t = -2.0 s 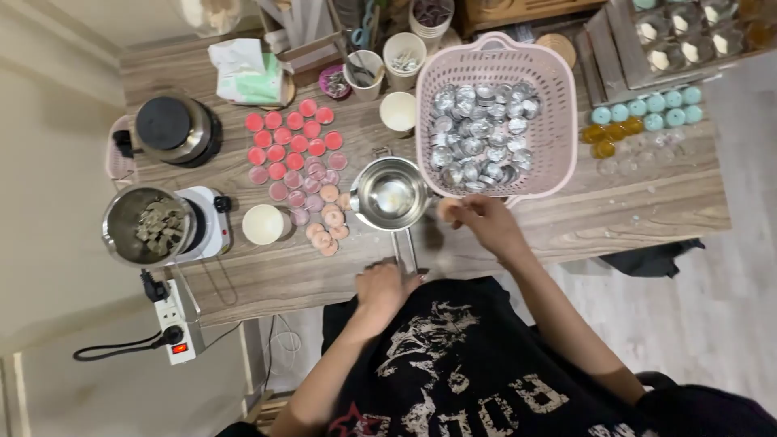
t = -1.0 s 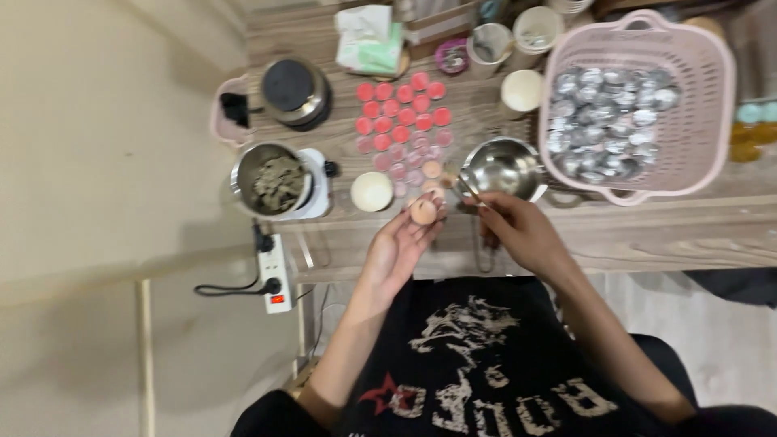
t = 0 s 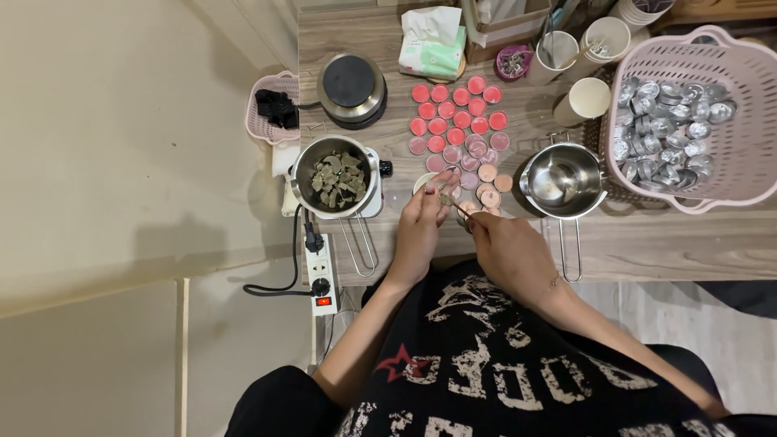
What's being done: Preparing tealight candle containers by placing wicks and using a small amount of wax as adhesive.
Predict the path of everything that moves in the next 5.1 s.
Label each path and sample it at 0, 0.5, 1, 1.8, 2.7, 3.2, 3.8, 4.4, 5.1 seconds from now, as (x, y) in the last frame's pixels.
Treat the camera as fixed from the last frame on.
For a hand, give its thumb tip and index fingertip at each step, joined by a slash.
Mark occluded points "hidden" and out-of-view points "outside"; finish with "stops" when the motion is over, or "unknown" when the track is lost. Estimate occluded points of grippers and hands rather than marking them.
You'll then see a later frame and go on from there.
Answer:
peach tealight in metal tin: (439, 197) (433, 199) (432, 202) (428, 201) (426, 200) (421, 199) (418, 196) (425, 182) (423, 189)
small yellow-handled spatula: (458, 208) (454, 209) (452, 209) (443, 210) (441, 201) (434, 202) (433, 199) (450, 188) (441, 195)
left hand: (430, 184)/(450, 175) (425, 192)/(440, 174) (421, 195)/(442, 182) (417, 193)/(435, 187) (414, 178)/(434, 179) (409, 178)/(428, 180) (404, 177)/(426, 180) (409, 175)/(417, 163) (422, 178)/(429, 169)
right hand: (475, 223)/(470, 227) (473, 224)/(467, 229) (470, 223)/(464, 226) (455, 223)/(453, 227) (454, 208)/(444, 218) (447, 209)/(438, 217) (450, 210)/(441, 215) (465, 199)/(456, 202) (456, 203)/(449, 207)

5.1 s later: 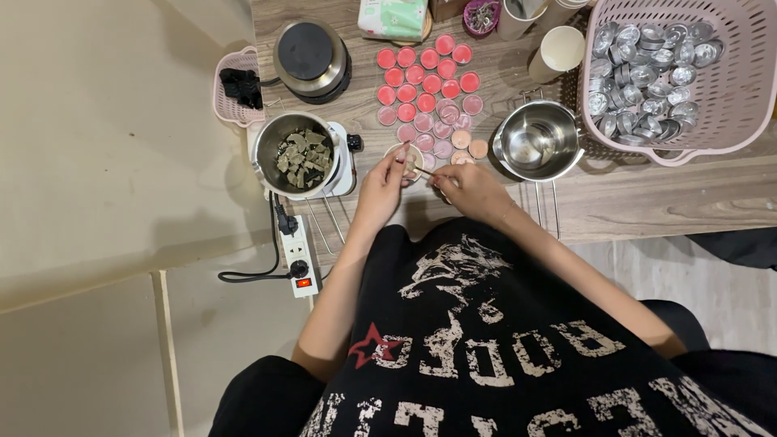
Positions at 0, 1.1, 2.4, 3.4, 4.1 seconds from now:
left hand: (401, 155)/(409, 145) (387, 159)/(403, 155) (391, 158)/(403, 149) (394, 159)/(395, 136) (395, 155)/(397, 143)
right hand: (439, 179)/(432, 183) (432, 175)/(428, 180) (425, 178)/(419, 183) (441, 172)/(437, 169) (427, 171)/(423, 157)

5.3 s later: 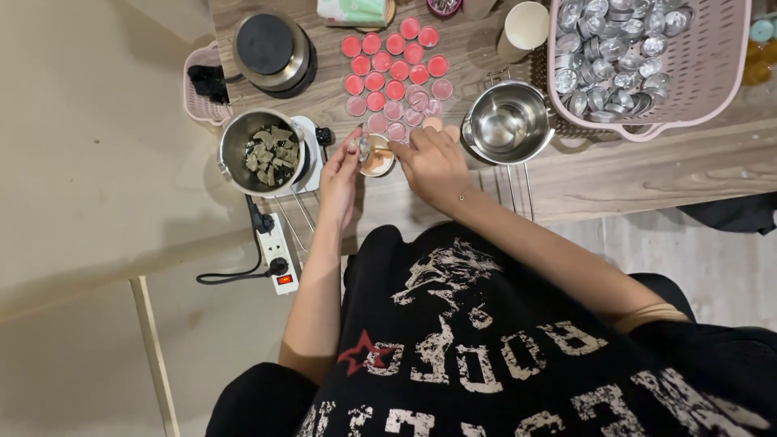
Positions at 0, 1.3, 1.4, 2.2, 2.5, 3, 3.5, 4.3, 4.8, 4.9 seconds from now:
peach tealight in metal tin: (363, 148) (566, 62) hidden hidden hidden hidden hidden hidden hidden hidden
small yellow-handled spatula: (382, 149) (589, 123) (575, 123) (396, 171) (399, 167) (393, 107) (397, 96) (397, 95) (417, 99) (416, 99)
white paper cup: (375, 158) (375, 158) (375, 158) (368, 168) (365, 166) (350, 159) (353, 168) (348, 180) (360, 184) (356, 184)
left hand: (355, 149)/(359, 131) (558, 80)/(556, 66) (530, 83)/(534, 58) (388, 179)/(360, 144) (386, 176)/(354, 144) (374, 155)/(348, 129) (383, 158)/(348, 126) (379, 163)/(349, 131) (389, 171)/(359, 137) (390, 172)/(355, 133)
right hand: (399, 157)/(393, 145) (598, 153)/(581, 150) (585, 151)/(567, 150) (421, 191)/(402, 164) (431, 185)/(408, 162) (425, 138)/(404, 111) (422, 133)/(406, 98) (428, 134)/(409, 98) (441, 137)/(426, 100) (441, 135)/(426, 98)

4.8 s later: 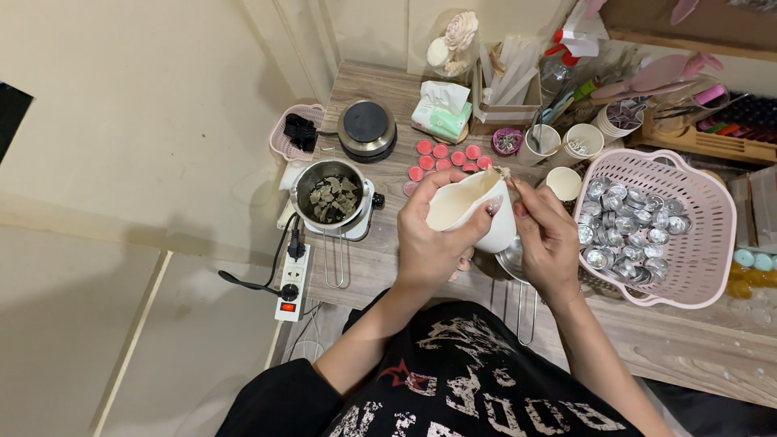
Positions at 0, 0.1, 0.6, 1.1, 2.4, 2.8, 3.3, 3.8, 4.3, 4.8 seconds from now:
small yellow-handled spatula: (509, 178) (508, 178) (505, 179) (517, 186) (494, 144) (487, 135) (502, 150) (494, 167) (502, 183) (513, 192)
white paper cup: (475, 209) (473, 207) (473, 215) (477, 223) (475, 198) (459, 188) (461, 182) (454, 189) (456, 200) (460, 211)
left hand: (487, 212)/(471, 182) (489, 213)/(469, 179) (504, 222)/(453, 145) (500, 230)/(452, 148) (487, 196)/(443, 132) (470, 175)/(432, 134) (493, 195)/(454, 150) (487, 197)/(450, 157) (490, 213)/(449, 167) (493, 229)/(456, 176)
right hand: (516, 211)/(515, 182) (517, 209)/(515, 181) (521, 213)/(513, 182) (531, 220)/(523, 190) (507, 187)/(500, 153) (500, 178)/(499, 144) (513, 189)/(507, 155) (504, 208)/(499, 176) (515, 218)/(510, 188) (530, 222)/(519, 193)

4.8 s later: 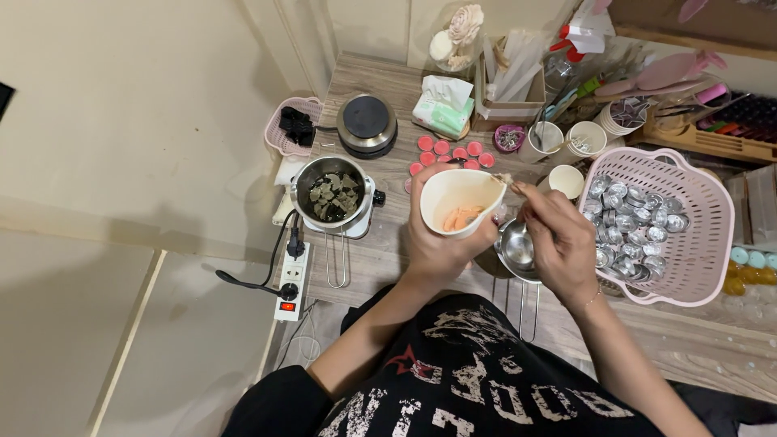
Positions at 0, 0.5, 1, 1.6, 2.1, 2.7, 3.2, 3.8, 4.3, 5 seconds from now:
small yellow-handled spatula: (512, 185) (519, 190) (539, 187) (522, 186) (510, 190) (508, 209) (519, 204) (540, 209) (540, 190) (514, 181)
white paper cup: (460, 203) (457, 203) (461, 212) (461, 208) (460, 208) (445, 193) (472, 208) (471, 222) (458, 210) (447, 206)
left hand: (493, 221)/(457, 168) (492, 224)/(446, 164) (497, 230)/(434, 180) (500, 227)/(435, 182) (500, 230)/(439, 182) (478, 208)/(425, 168) (491, 234)/(465, 177) (490, 245)/(471, 197) (486, 239)/(450, 174) (479, 235)/(450, 178)
right hand: (529, 215)/(519, 186) (535, 221)/(528, 189) (567, 225)/(563, 195) (549, 232)/(541, 201) (540, 231)/(529, 198) (553, 243)/(531, 216) (557, 211)/(541, 202) (575, 212)/(564, 204) (582, 197)/(565, 184) (543, 204)/(525, 185)

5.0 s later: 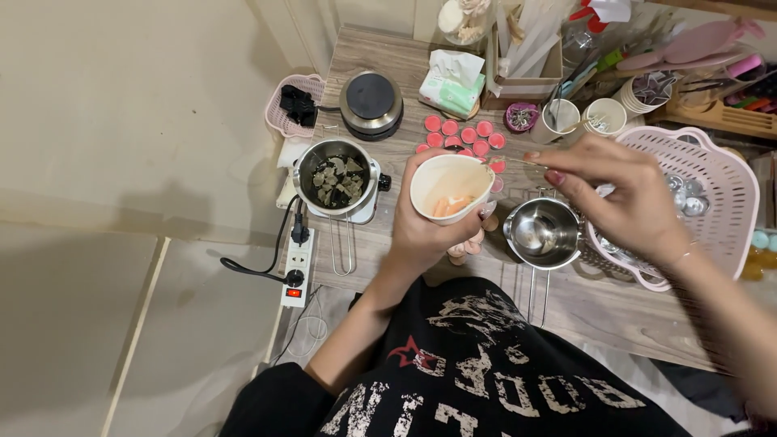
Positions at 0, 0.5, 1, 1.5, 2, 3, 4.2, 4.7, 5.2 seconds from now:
small yellow-handled spatula: (522, 160) (526, 139) (478, 159) (495, 161) (469, 187) (557, 197) (446, 213) (446, 212) (438, 213)
white paper cup: (450, 188) (437, 178) (446, 186) (445, 180) (440, 181) (447, 204) stops
peach tealight in metal tin: hidden hidden hidden hidden hidden (446, 233) (426, 200) stops
left hand: (484, 218)/(454, 158) (475, 200)/(433, 148) (476, 201)/(429, 158) (479, 198)/(428, 158) (468, 196)/(424, 157) (446, 243)/(435, 221) (410, 186)/(429, 175) (421, 190)/(438, 181) (423, 198)/(437, 190)
right hand: (553, 185)/(534, 164) (529, 185)/(525, 159) (513, 192)/(499, 165) (495, 207)/(478, 202) (481, 210)/(472, 202) (556, 224)/(548, 207) (457, 227)/(454, 219) (457, 229)/(454, 223) (450, 224)/(450, 225)

